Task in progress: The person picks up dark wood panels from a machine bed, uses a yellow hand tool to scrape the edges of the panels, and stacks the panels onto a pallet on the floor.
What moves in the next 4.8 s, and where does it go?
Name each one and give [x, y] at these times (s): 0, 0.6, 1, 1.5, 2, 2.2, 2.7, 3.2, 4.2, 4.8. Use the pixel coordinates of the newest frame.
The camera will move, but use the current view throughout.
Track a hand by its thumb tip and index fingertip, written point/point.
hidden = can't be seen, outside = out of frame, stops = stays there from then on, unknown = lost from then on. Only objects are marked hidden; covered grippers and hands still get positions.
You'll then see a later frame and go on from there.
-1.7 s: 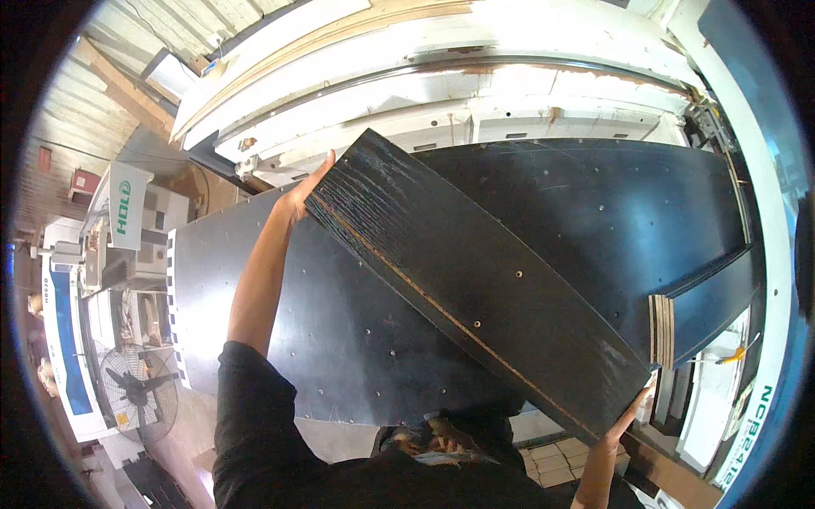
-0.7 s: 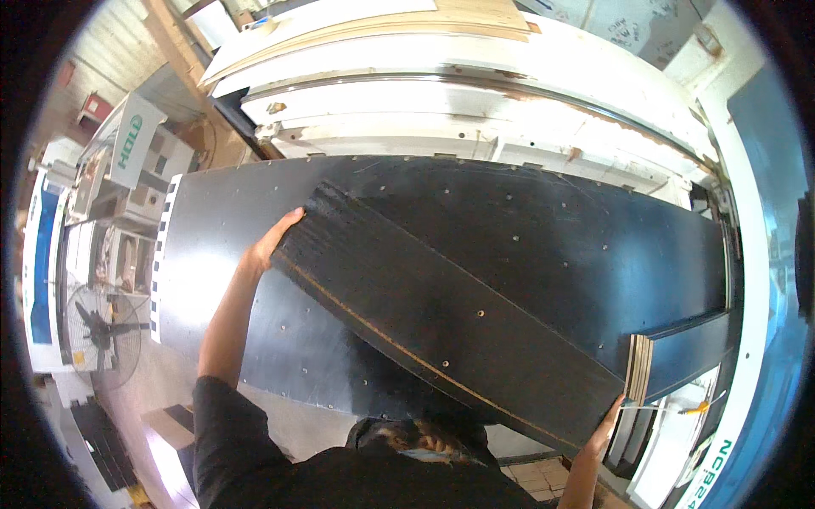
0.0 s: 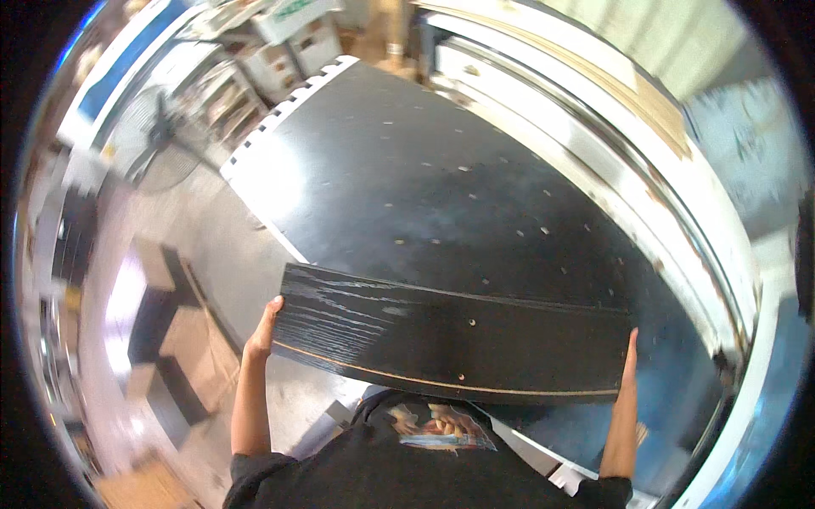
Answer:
stack of black wood panels: [458, 341] [392, 353] [380, 356] [354, 378] [303, 358] [261, 359] [169, 374] [136, 331] [126, 219] [113, 201]
left hand: [275, 297]/[297, 296] [244, 339]/[269, 339] [240, 337]/[275, 329] [240, 352]/[270, 344] [225, 388]/[250, 381] [213, 411]/[234, 406] [158, 450]/[175, 446] [133, 414]/[149, 415] [110, 289]/[121, 289] [100, 254]/[108, 252]

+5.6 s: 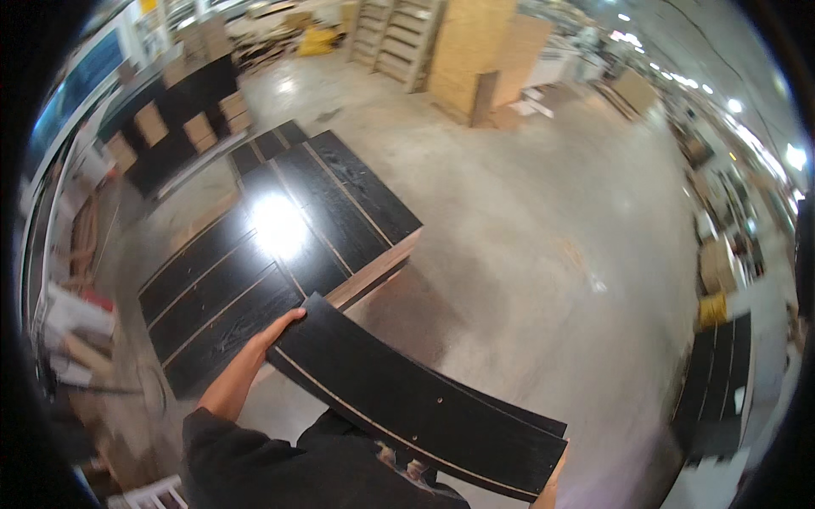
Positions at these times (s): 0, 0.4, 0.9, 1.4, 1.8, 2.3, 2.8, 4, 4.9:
stack of black wood panels: [418, 405] [459, 302] [438, 236] [403, 208] [371, 213] [352, 221] [363, 245] [362, 245] [353, 249]
left hand: [303, 310]/[314, 329] [310, 318]/[324, 328] [402, 382]/[405, 376] [534, 270]/[520, 281] [493, 197]/[481, 213] [455, 185]/[444, 202] [457, 190]/[443, 206] [446, 197]/[426, 206] [495, 298]/[495, 303]

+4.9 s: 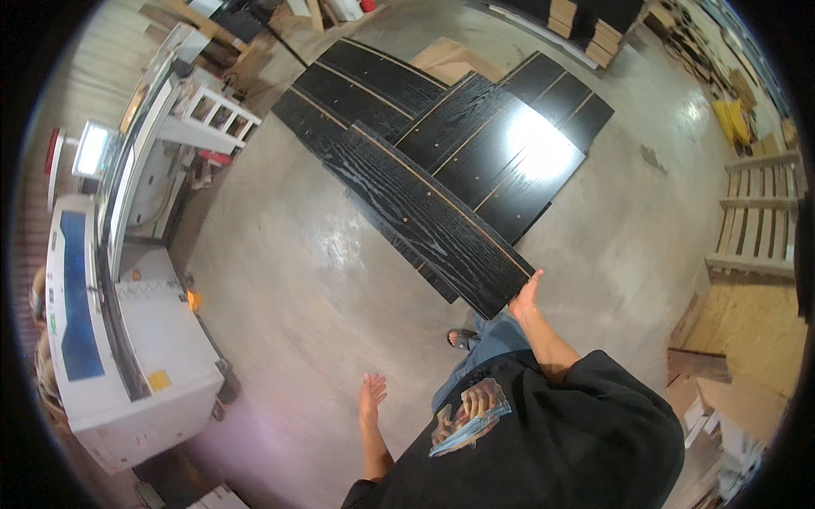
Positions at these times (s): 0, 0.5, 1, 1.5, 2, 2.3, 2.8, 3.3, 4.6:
stack of black wood panels: [423, 227] [424, 222] [421, 216] [418, 216] [409, 219] [406, 222] [401, 216] [402, 221] [407, 221]
left hand: [366, 377]/[377, 378] [340, 280]/[346, 280] [345, 135]/[357, 148] [342, 143]/[348, 156] [334, 142]/[339, 157] [331, 141]/[338, 155] [324, 132]/[334, 151] [322, 131]/[332, 147] [335, 142]/[343, 155]
right hand: [541, 272]/[514, 267] [539, 278]/[513, 270] [544, 290]/[528, 282] [535, 289]/[516, 282] [525, 293]/[508, 285] [524, 299]/[509, 291] [523, 293]/[508, 284] [527, 300]/[511, 293] [537, 299]/[520, 293]

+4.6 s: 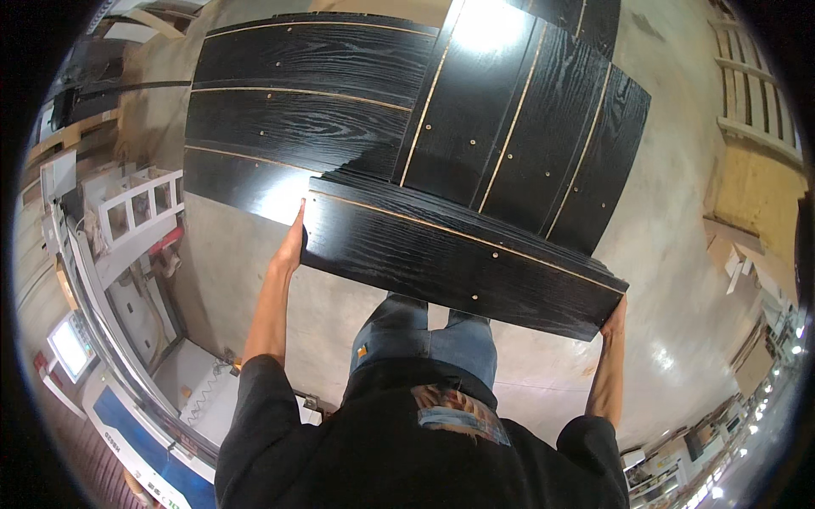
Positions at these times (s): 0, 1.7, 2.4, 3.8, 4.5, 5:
stack of black wood panels: [469, 265] [421, 258] [428, 252] [462, 258] [436, 230] [513, 285]
left hand: [302, 200]/[318, 199] [320, 246]/[346, 221] [321, 241]/[354, 216] [297, 204]/[316, 207] [248, 171]/[252, 158] [617, 247]/[593, 238]
right hand: [624, 282]/[603, 275] [345, 154]/[377, 160] [354, 148]/[386, 150] [602, 297]/[584, 288] [593, 320]/[578, 299] [551, 325]/[545, 295]

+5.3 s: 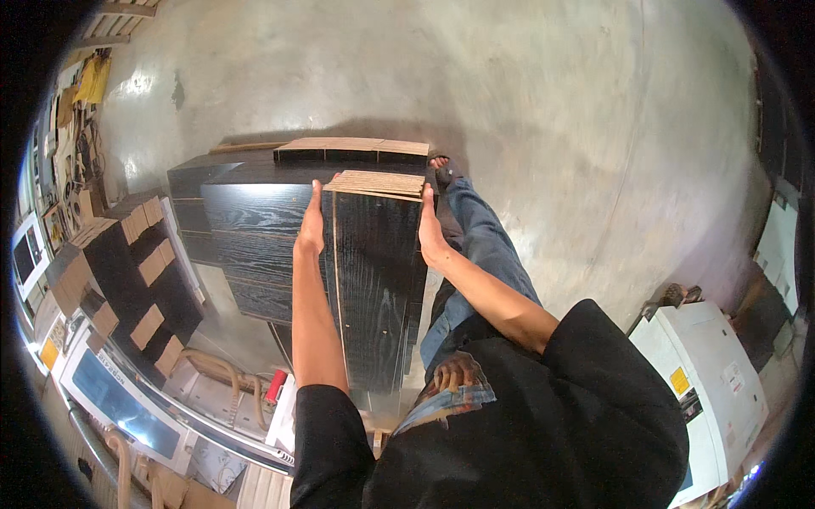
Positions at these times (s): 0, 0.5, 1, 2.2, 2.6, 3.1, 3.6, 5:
left hand: [315, 181]/[341, 176] [317, 184]/[340, 176] [312, 193]/[332, 192] [330, 266]/[342, 261] [334, 265]/[344, 259] [313, 240]/[327, 221] [334, 207]/[338, 202] [343, 286]/[357, 273]
right hand: [432, 191]/[419, 187] [433, 193]/[419, 184] [467, 199]/[452, 188] unknown

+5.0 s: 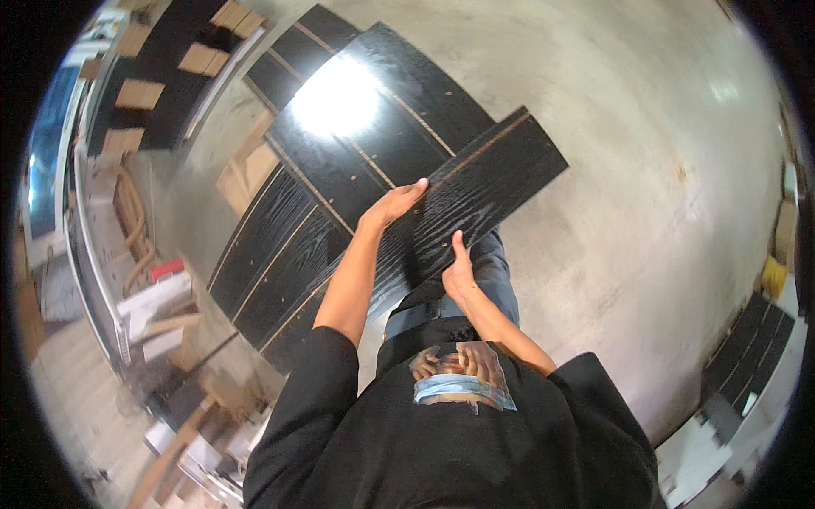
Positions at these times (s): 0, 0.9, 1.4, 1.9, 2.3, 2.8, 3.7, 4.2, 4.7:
single black wood panel: hidden [431, 226] [428, 229] [388, 236] [349, 264] [308, 314] [318, 273] stops
left hand: [425, 180]/[422, 191] [368, 264]/[344, 249] [360, 255]/[349, 242] [325, 299]/[309, 287] [306, 322]/[300, 320] [294, 356]/[299, 360] [356, 336]/[338, 323] [348, 331]/[329, 316] [355, 323]/[332, 295]
right hand: [458, 232]/[447, 230] [474, 248]/[469, 254] [478, 277]/[472, 276] [508, 337]/[502, 327] [469, 377]/[465, 370] [317, 364]/[324, 345] [402, 316]/[404, 311] [398, 304]/[409, 302] [389, 290]/[405, 286]

